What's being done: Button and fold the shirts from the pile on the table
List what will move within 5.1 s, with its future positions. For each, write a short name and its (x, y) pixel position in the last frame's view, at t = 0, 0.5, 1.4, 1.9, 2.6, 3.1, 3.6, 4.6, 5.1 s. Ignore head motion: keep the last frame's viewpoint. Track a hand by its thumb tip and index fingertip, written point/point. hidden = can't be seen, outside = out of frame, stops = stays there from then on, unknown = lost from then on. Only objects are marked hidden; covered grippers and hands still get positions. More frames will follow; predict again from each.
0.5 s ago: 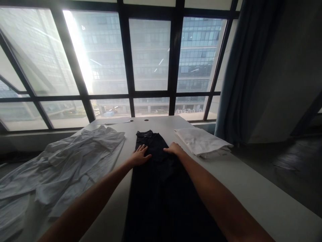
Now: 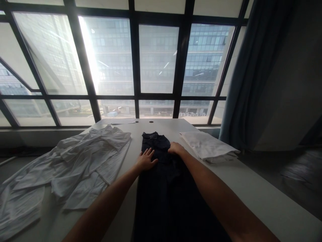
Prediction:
dark navy shirt: (163, 183) (159, 179) (160, 174) (156, 174) (155, 176) (157, 180) (163, 178) (161, 197) (164, 207)
left hand: (158, 160)/(155, 151) (159, 142)/(157, 147) unknown
right hand: (169, 153)/(169, 149) (159, 161)/(156, 159) (160, 169)/(159, 164) (160, 175)/(158, 167) (161, 173)/(159, 167) (163, 175)/(165, 167) (192, 167)/(189, 161) (185, 179)/(181, 170) (208, 195)/(196, 188)

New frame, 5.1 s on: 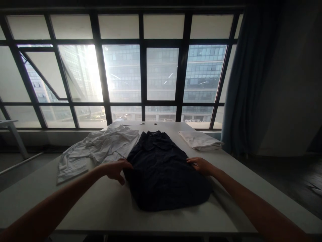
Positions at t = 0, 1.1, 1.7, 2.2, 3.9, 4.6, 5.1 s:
dark navy shirt: (162, 168) (160, 168) (156, 165) (158, 163) (157, 163) stops
left hand: (125, 185)/(132, 172) (149, 153)/(148, 148) (151, 148)/(150, 143) (158, 150)/(156, 145) unknown
right hand: (192, 165)/(185, 162) (172, 154)/(173, 149) (157, 148)/(159, 143) (159, 148)/(160, 147) (155, 147)/(153, 144) (161, 142)/(164, 140) (159, 140)/(164, 137)

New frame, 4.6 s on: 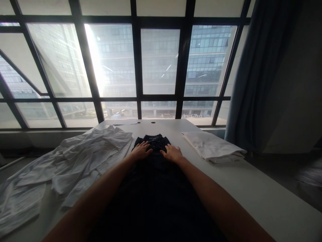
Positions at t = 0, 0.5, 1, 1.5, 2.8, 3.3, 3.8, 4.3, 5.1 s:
dark navy shirt: (155, 183) (153, 178) (153, 181) (152, 185) (159, 190) (170, 195) (170, 199) (163, 195) (163, 196)
left hand: (152, 152)/(151, 145) (145, 148)/(141, 143) (147, 150)/(145, 145) unknown
right hand: (160, 151)/(164, 147) (158, 147)/(163, 142) (156, 147)/(160, 142) (152, 162)/(156, 153) (203, 190)/(205, 187) (201, 188)/(199, 183) unknown

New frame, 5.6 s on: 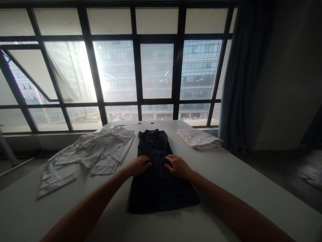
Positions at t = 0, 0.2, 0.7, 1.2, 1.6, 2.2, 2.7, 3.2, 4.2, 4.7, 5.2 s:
dark navy shirt: (158, 169) (159, 168) (156, 162) (156, 159) (156, 163) (157, 166) (159, 169) (158, 170) (153, 143) (153, 143) (154, 155)
left hand: (151, 165)/(151, 161) (151, 158)/(148, 150) (144, 143)/(146, 142) (145, 143)/(145, 143) (148, 146)/(145, 143) (148, 152)/(147, 146) (151, 188)/(157, 172) (135, 182)/(139, 181) (128, 133)/(128, 137) (139, 124)/(140, 126) (142, 141)/(140, 140)
right hand: (165, 166)/(164, 160) (165, 161)/(164, 159) (162, 144)/(160, 143) (161, 142)/(163, 143) (160, 143)/(162, 140) (162, 147)/(163, 143) (163, 164)/(162, 156) (184, 173)/(174, 171) (175, 129)/(173, 133) (162, 122)/(159, 123) (162, 138)/(164, 137)

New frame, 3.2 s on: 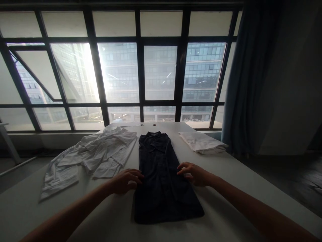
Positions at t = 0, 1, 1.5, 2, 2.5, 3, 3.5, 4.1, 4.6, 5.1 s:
dark navy shirt: (162, 175) (158, 148) (156, 146) (156, 158) (155, 155) (156, 154) (155, 154) (156, 162) (159, 159) (159, 158)
left hand: (138, 187)/(142, 185) (133, 137)/(132, 141) (141, 127)/(143, 128) (144, 143)/(142, 142) (144, 140)/(142, 136) (142, 157)/(138, 154) (139, 165)/(138, 161) (145, 165)/(142, 159) (151, 164)/(149, 162) (153, 167)/(153, 168)
right hand: (188, 179)/(178, 176) (180, 134)/(178, 138) (165, 125)/(163, 126) (165, 141)/(167, 140) (165, 139)/(167, 134) (169, 153)/(174, 152) (173, 166)/(172, 163) (173, 175)/(167, 167) (167, 173)/(164, 168) (169, 167)/(166, 164)

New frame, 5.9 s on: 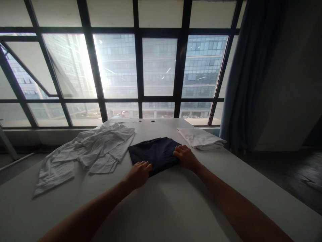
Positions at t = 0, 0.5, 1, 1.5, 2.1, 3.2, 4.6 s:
dark navy shirt: (155, 155) (156, 155) (155, 158) (155, 174) (156, 174) (153, 171) (161, 165)
left hand: (149, 173)/(150, 173) (150, 173)/(150, 176) (149, 183)/(149, 186) (148, 149)/(148, 149) (151, 147)/(151, 148) (147, 168)/(145, 160) (154, 168)/(153, 158)
right hand: (180, 158)/(175, 159) (186, 153)/(181, 154) (175, 157)/(176, 153) (163, 149)/(161, 143) (161, 145)/(160, 143) (159, 155)/(161, 149) (156, 157)/(158, 152)

